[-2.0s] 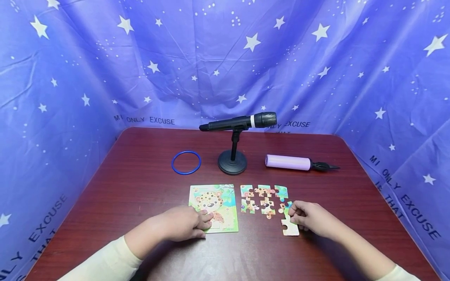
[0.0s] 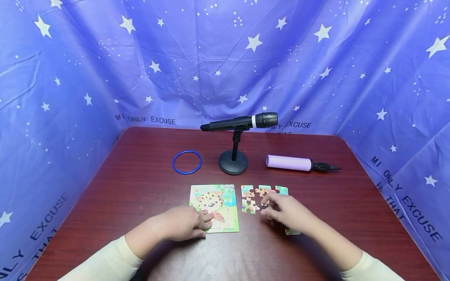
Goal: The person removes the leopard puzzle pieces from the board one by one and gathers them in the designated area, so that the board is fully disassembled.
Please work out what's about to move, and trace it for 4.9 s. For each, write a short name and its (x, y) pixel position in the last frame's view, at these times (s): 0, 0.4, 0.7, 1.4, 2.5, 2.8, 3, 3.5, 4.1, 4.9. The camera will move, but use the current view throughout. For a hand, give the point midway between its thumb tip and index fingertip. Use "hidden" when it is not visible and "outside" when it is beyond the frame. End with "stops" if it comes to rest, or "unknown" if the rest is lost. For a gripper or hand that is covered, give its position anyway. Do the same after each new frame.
orange and green puzzle piece: (218, 220) (218, 220) (218, 220) (218, 220) (245, 209) (262, 218) (268, 225) (271, 225) stops
left hand: (212, 233) (212, 233) (212, 230) (201, 206) unknown
right hand: (265, 210) (227, 219) (222, 222) (221, 222) (255, 206) (272, 213) (278, 218) (282, 218) (252, 209) (207, 223)

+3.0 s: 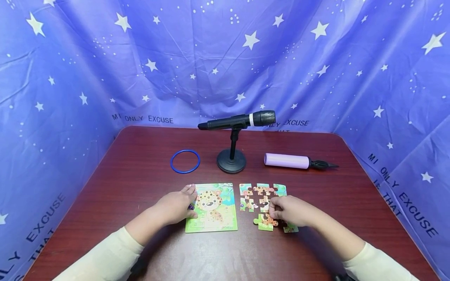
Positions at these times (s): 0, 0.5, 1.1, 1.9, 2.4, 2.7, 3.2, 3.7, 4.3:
green corner puzzle piece: (195, 222) (195, 222) (195, 222) (195, 222) (196, 220) (198, 218) (223, 215) (249, 219) hidden
right hand: (276, 216) (281, 216) (250, 208) (205, 222) (205, 220) (207, 219) (231, 212) (258, 216) unknown

